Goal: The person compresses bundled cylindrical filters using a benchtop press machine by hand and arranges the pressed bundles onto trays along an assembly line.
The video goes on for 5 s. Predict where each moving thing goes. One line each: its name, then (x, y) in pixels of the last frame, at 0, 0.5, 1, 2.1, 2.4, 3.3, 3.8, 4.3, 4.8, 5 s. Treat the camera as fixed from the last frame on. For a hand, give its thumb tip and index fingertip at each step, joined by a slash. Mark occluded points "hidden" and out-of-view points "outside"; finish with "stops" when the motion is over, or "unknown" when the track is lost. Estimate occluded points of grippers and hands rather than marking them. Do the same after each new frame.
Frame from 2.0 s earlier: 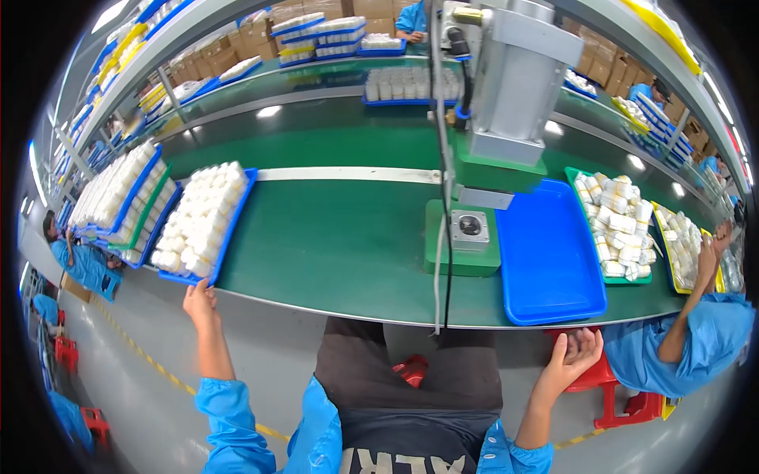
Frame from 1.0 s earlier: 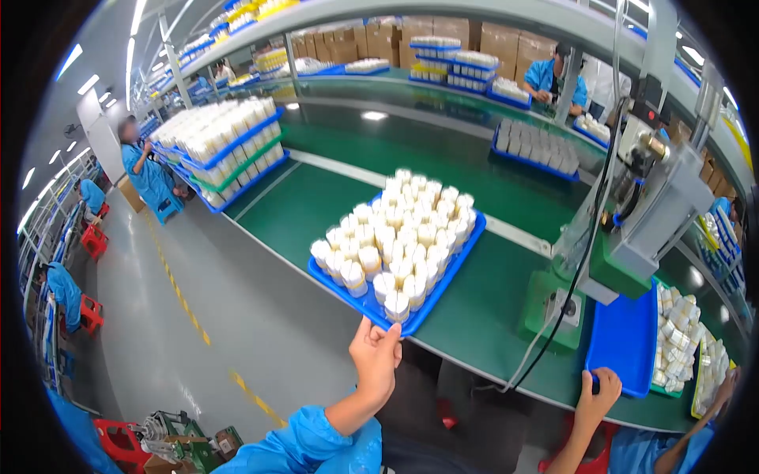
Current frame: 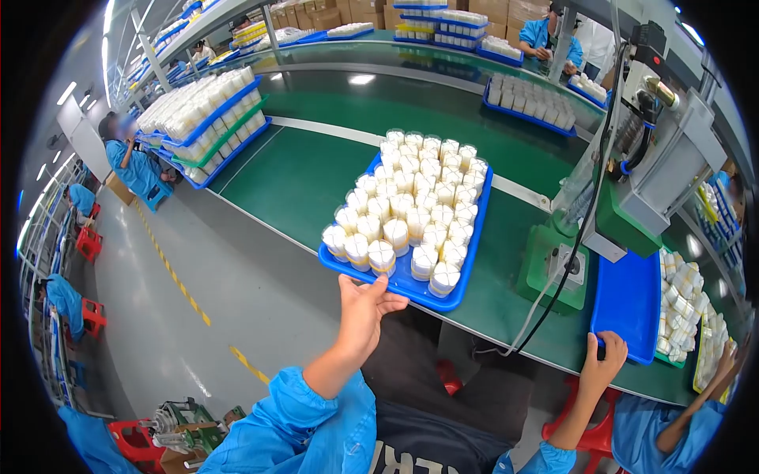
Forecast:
blue tray of white filter bundles: (409, 218) (383, 211) (377, 213) (407, 199) (426, 195) (439, 182) stops
white cylindrical filter bundle: (444, 280) (350, 270) (359, 276) (409, 256) (450, 251) (468, 237) (497, 240) (578, 256) stops
left hand: (380, 271)/(366, 269) (315, 241)/(309, 232) (312, 249)/(305, 238) (363, 236)/(353, 229) (401, 239)/(384, 224) (475, 259)/(454, 221) (495, 251)/(488, 223) (578, 267)/(581, 244) (573, 271)/(574, 248) (572, 273)/(572, 248)
right hand: (594, 337)/(601, 337) (593, 338)/(604, 333) (474, 237)/(492, 221) (441, 272)/(474, 257) (449, 331)/(463, 310) (594, 337)/(598, 331) (593, 336)/(598, 331) (593, 338)/(599, 332) (583, 285)/(602, 265) (566, 277)/(585, 256)

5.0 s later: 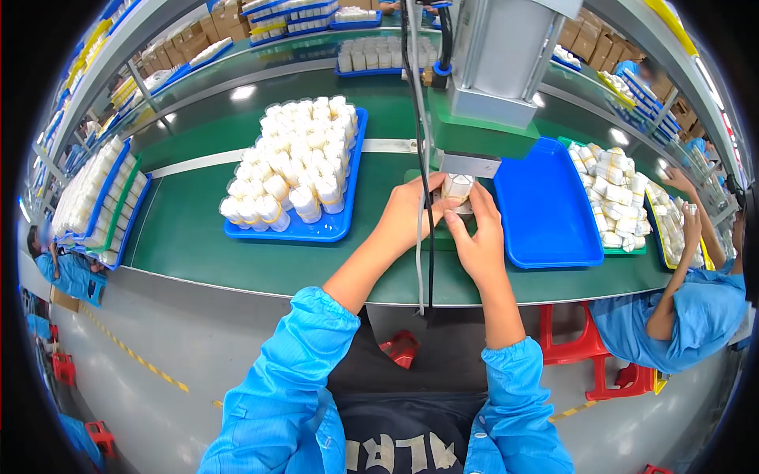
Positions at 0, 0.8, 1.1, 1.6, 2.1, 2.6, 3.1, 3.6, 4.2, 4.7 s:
white cylindrical filter bundle: (457, 190) (455, 194) (455, 191) (454, 195) (456, 199) (490, 190) (535, 143) stops
white cylindrical filter bundle: (305, 204) (305, 204) (305, 204) (305, 204) (308, 205) (328, 203) (435, 178) (458, 185) (456, 190) (455, 201)
left hand: (454, 204)/(446, 178) (451, 203)/(449, 177) (439, 204)/(446, 178) (354, 214)/(352, 183) (321, 213)/(295, 187) (344, 213)/(314, 180) (449, 183)/(436, 156) (458, 194)/(455, 173) (453, 202)/(447, 176) (445, 198)/(446, 178)
right hand: (447, 212)/(465, 181) (456, 209)/(465, 183) (444, 201)/(455, 188) (446, 202)/(455, 191) (447, 202)/(454, 185) (493, 186)/(476, 187) (572, 197)/(554, 197) (453, 205)/(467, 177) (446, 218)/(462, 179) (449, 205)/(455, 183)

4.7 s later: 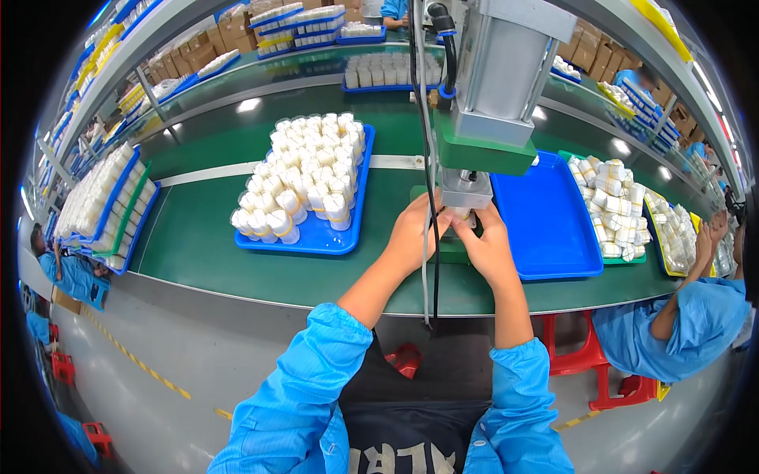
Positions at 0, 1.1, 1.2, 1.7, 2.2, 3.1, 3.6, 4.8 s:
white cylindrical filter bundle: (459, 216) (457, 210) (458, 207) (457, 209) (522, 187) (563, 203) stops
white cylindrical filter bundle: (337, 211) (337, 211) (342, 205) (342, 212) (437, 191) (458, 203) (457, 207) (457, 211)
left hand: (449, 213)/(450, 194) (356, 220)/(333, 196) (352, 218)/(330, 197) (347, 218)/(330, 197) (442, 205)/(424, 174) (457, 216)/(448, 192) (461, 217)/(449, 194) (367, 199)/(360, 172)
right hand: (453, 219)/(459, 198) (452, 218)/(461, 200) (451, 221)/(459, 200) (452, 220)/(459, 200) (512, 194)/(532, 177) (462, 220)/(469, 197) (465, 227)/(469, 198) (449, 217)/(459, 202)

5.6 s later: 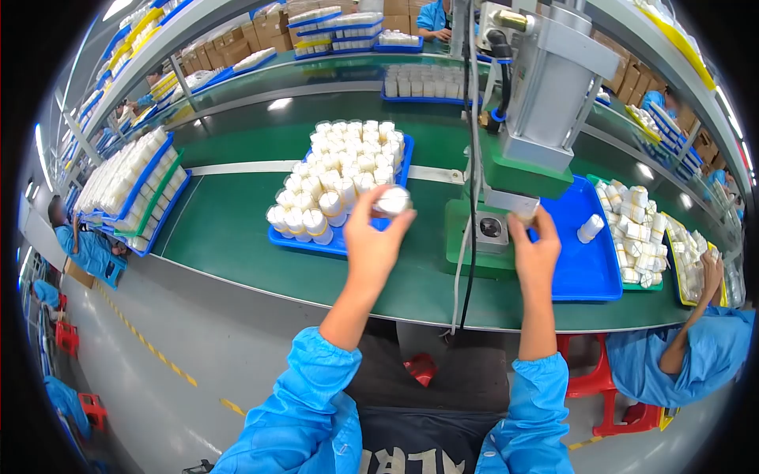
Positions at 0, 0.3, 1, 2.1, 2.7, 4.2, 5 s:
white cylindrical filter bundle: (525, 213) (539, 214) (570, 215) stops
white cylindrical filter bundle: (391, 201) (480, 216) (499, 216) (496, 220) (495, 221) (509, 215) (551, 219)
white cylindrical filter bundle: (381, 200) (381, 200) (381, 200) (381, 200) (381, 200) (378, 194) (495, 216)
left hand: (407, 215)/(384, 187) (491, 225)/(483, 195) (501, 222)/(496, 200) (488, 230)/(487, 210) (471, 230)/(480, 213) (396, 202)/(379, 178) (497, 222)/(493, 193)
right hand: (512, 220)/(527, 204) (535, 216)/(571, 194) (495, 234)/(505, 210) (486, 232)/(496, 215) (484, 230)/(496, 216) (503, 220)/(514, 204) (503, 227)/(506, 210)

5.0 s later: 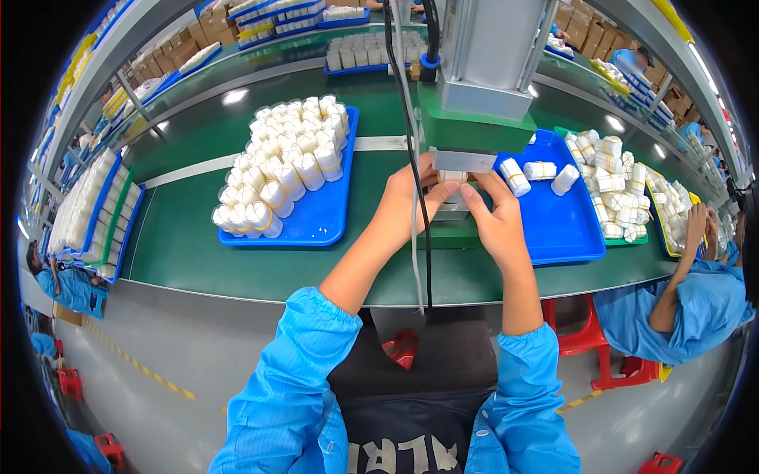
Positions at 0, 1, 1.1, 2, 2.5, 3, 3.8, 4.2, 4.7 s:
white cylindrical filter bundle: (451, 180) (453, 190) (454, 196) (450, 192) (461, 182) (522, 201) stops
white cylindrical filter bundle: (328, 162) (328, 162) (328, 162) (365, 168) (386, 172) (428, 165) (453, 185) (451, 185) (452, 194)
left hand: (453, 187)/(446, 155) (438, 196)/(447, 178) (435, 196)/(446, 177) (334, 166)/(326, 139) (394, 179)/(373, 143) (458, 183)/(444, 162) (448, 193)/(446, 179) (341, 172)/(342, 140) (329, 184)/(326, 156)
right hand: (460, 191)/(462, 172) (442, 197)/(455, 174) (442, 200)/(454, 177) (438, 197)/(453, 181) (447, 190)/(462, 172) (473, 196)/(496, 165) (445, 202)/(456, 176) (436, 197)/(453, 183) (438, 195)/(451, 181)

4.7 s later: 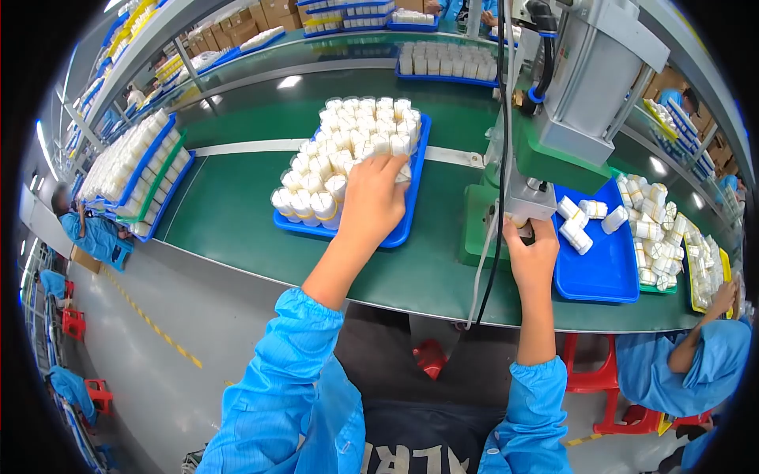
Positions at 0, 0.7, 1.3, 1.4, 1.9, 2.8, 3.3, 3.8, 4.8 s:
white cylindrical filter bundle: (518, 219) (584, 202) (605, 230) stops
white cylindrical filter bundle: (401, 173) (486, 193) (520, 205) (521, 209) (518, 216) (519, 213) (517, 215) (519, 213) (521, 210)
left hand: (402, 187)/(405, 160) (496, 212)/(490, 179) (518, 220)/(515, 196) (513, 224)/(511, 199) (514, 224)/(519, 204) (517, 221)/(508, 202) (515, 223)/(513, 197) (508, 221)/(510, 211) (510, 220)/(511, 201)
right hand: (506, 218)/(518, 207) (570, 196)/(596, 185) (522, 224)/(534, 202) (520, 225)/(530, 203) (509, 221)/(517, 210) (513, 228)/(518, 206) (515, 229)/(520, 207) (522, 225)/(519, 208) (515, 227)/(523, 205)

